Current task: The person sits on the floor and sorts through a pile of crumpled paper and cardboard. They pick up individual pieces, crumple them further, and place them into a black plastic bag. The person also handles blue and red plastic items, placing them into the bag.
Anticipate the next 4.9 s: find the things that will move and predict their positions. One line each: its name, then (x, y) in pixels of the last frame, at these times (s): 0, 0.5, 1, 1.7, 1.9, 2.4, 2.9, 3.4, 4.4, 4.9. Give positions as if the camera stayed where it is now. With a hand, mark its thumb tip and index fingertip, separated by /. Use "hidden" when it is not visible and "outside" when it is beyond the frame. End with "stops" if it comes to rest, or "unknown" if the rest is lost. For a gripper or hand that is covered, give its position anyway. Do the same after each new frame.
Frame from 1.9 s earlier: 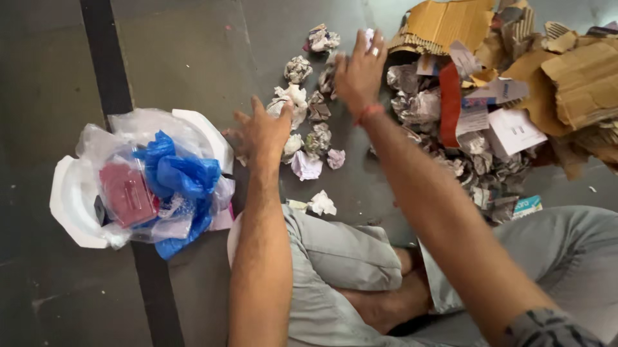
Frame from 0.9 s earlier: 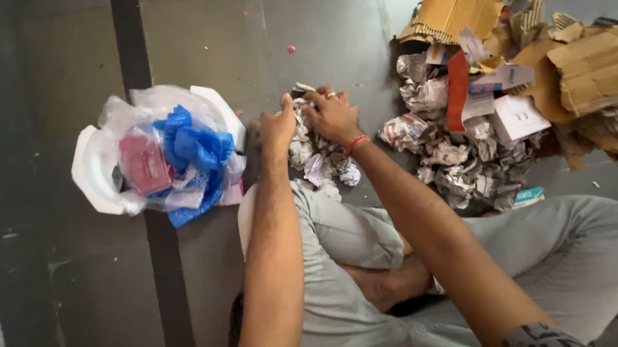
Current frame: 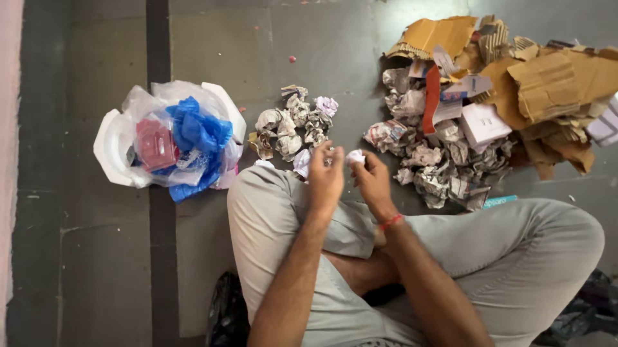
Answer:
small lilac paper ball: (355, 157) (350, 165) (369, 162) (388, 126) (386, 119) (385, 117) (385, 117) (385, 117) hidden hidden
green-printed newspaper ball: (324, 153) (324, 153) (324, 153) (324, 153) (324, 153) (329, 150) (326, 150) (359, 161) (389, 121) (390, 117)
left hand: (337, 152)/(330, 146) (347, 148)/(356, 148) (357, 148)/(360, 146) (389, 130)/(385, 118) (383, 129)/(381, 117) (325, 155)/(311, 142) (319, 149)/(317, 145) (349, 155)/(356, 156) (383, 124)/(374, 117) (368, 132)/(359, 119)
right hand: (352, 160)/(350, 152) (360, 160)/(366, 144) (381, 159)/(371, 153) (378, 165)/(376, 160) (376, 166)/(374, 161) (376, 165)/(379, 161) (372, 165)/(376, 161) (363, 176)/(354, 155) (378, 157)/(393, 144) (384, 158)/(396, 150)

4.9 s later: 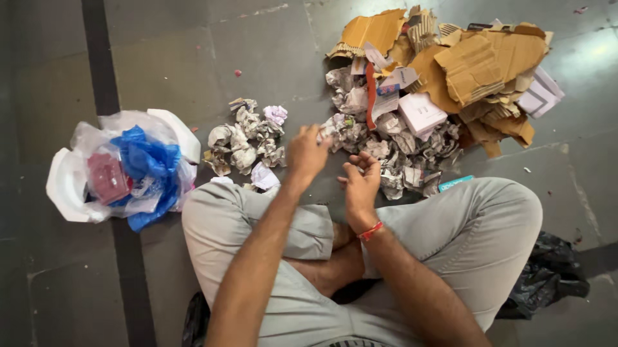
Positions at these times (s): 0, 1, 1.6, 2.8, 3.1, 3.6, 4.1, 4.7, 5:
creased lilac paper piece: (264, 176) (333, 160) (326, 153) (327, 107) stops
small white crumpled paper: hidden hidden hidden (301, 183) (310, 190) (332, 156) (328, 154) (399, 104) (388, 102)
left hand: (330, 139)/(321, 128) (323, 165)/(314, 152) (331, 161)/(325, 145) (316, 152)/(307, 146) (306, 179)/(304, 176) (321, 157)/(323, 155) (319, 152)/(319, 148) (321, 151)/(324, 147) (285, 149)/(279, 138)
right hand: (348, 163)/(360, 154) (334, 164)/(336, 158) (354, 160)/(335, 148) (303, 198)/(299, 198) (301, 205)/(302, 206) (330, 164)/(334, 149) (330, 165)/(330, 147) (403, 114)/(416, 103) (385, 134)/(386, 130)

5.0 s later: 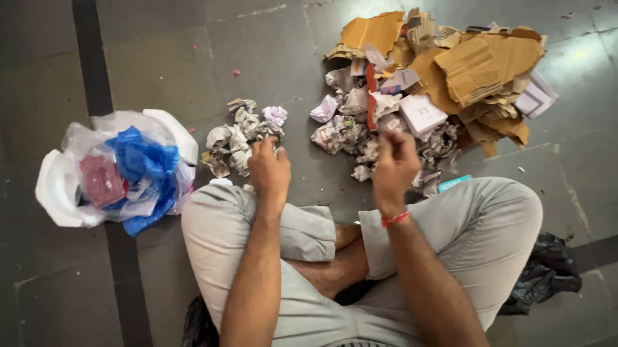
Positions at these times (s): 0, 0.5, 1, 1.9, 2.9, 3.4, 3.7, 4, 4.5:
ruffled lilac paper ball: (274, 115) (274, 115) (274, 115) (274, 115) (274, 115) (274, 115) (274, 115) (275, 114) (310, 154)
crumpled grey newspaper wad: (269, 137) (277, 147) (314, 146) (324, 151) (321, 102) (336, 91) stops
left hand: (283, 152)/(277, 140) (286, 158)/(283, 156) (304, 154)/(310, 145) (311, 146)/(316, 144) (327, 107)/(310, 98) (335, 116)/(332, 98) (286, 133)/(279, 121) (285, 133)/(282, 110) (297, 147)/(302, 148)
right hand: (384, 136)/(386, 132) (328, 165)/(327, 160) (323, 163)/(325, 138) (319, 171)/(330, 140) (295, 213)/(297, 205) (295, 212)/(295, 207) (297, 207)/(295, 207) (294, 210)/(292, 209) (308, 189)/(325, 165)

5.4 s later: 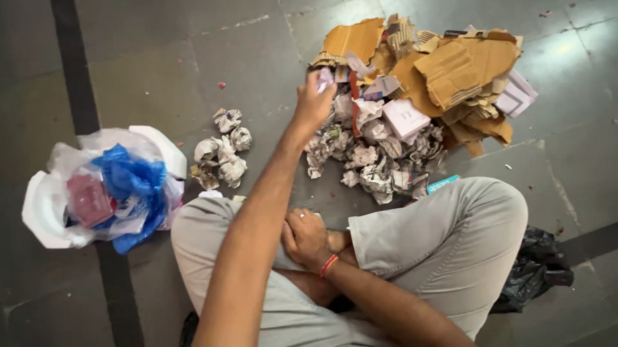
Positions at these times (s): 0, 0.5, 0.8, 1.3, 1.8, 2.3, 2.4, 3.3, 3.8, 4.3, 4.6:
small grey newspaper ball: (240, 139) (240, 139) (240, 139) (248, 144) (297, 186) (335, 127) (337, 114) (337, 114) (337, 114) (337, 114) hidden
large whitish crumpled paper: (212, 149) (212, 149) (212, 149) (212, 149) (212, 149) (212, 149) (212, 149) (287, 145) (270, 162) (274, 185) (306, 108)
small crumpled newspaper scrap: hidden hidden hidden hidden hidden hidden hidden (272, 176) (278, 204) hidden hidden
left hand: (333, 84)/(322, 72) (323, 78)/(320, 75) (256, 145)/(246, 137) (252, 153)/(247, 134) (292, 163)/(292, 183) (272, 153)/(274, 166) (269, 152)/(269, 162) (263, 151)/(269, 152) (280, 164)/(270, 156) (270, 153)/(293, 161) (299, 167)/(284, 152)
right hand: (283, 225)/(283, 220) (285, 223)/(283, 219) (284, 222)/(281, 219) (282, 221)/(279, 219) (288, 197)/(302, 167) (336, 135)/(332, 133) (338, 138)/(334, 136) (289, 188)/(301, 161) (292, 176)/(287, 158) (281, 192)/(273, 165) (321, 122)/(316, 106)

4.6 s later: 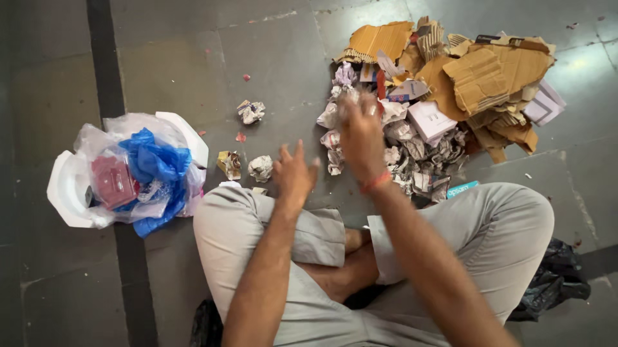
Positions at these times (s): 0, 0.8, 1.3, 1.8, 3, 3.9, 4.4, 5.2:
large whitish crumpled paper: (350, 98) (317, 80) stops
round pale newspaper ball: (260, 169) (260, 169) (260, 169) (260, 169) (306, 138) (359, 93) (362, 82) (362, 82)
yellow-brown paper scrap: (229, 164) (229, 164) (229, 164) (229, 164) (229, 164) (229, 164) (225, 159) (324, 156)
left hand: (316, 160)/(302, 145) (310, 148)/(311, 143) (304, 143)/(314, 148) (284, 134)/(292, 136) (305, 139)/(299, 131) (295, 131)/(281, 127) (252, 155)/(241, 145) (319, 143)/(326, 140)
right hand: (346, 116)/(342, 100) (315, 164)/(312, 141) (314, 171)/(319, 142) (301, 138)/(297, 105) (313, 142)/(313, 124) (345, 101)/(345, 92) (356, 123)/(352, 111) (323, 157)/(328, 137)

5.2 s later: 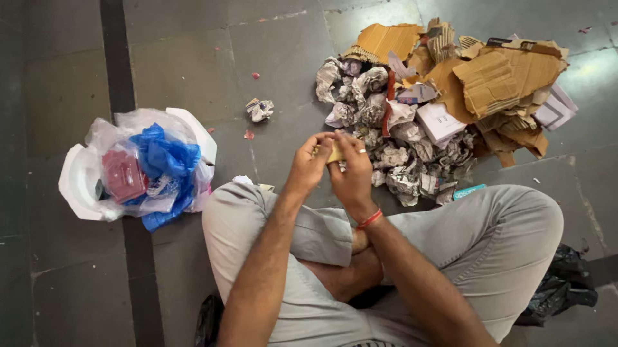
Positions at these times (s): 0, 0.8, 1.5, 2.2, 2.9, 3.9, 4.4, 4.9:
yellow-brown paper scrap: (333, 153) (352, 129) (345, 41) stops
blue-printed newspaper ball: (259, 110) (259, 110) (264, 107) (342, 141) (324, 149) (356, 68) (367, 81) (367, 81)
left hand: (327, 141)/(334, 138) (328, 147)/(335, 127) (280, 121)/(271, 105) (316, 136)/(323, 129) (303, 135)/(333, 138) (315, 138)/(321, 137) (283, 129)/(298, 128) (296, 135)/(298, 156)
right hand: (331, 155)/(336, 134) (341, 134)/(338, 133) (369, 94)/(364, 77) (340, 138)/(347, 124) (317, 161)/(322, 136) (365, 83)/(345, 60) (357, 131)/(350, 110) (358, 147)/(363, 149)

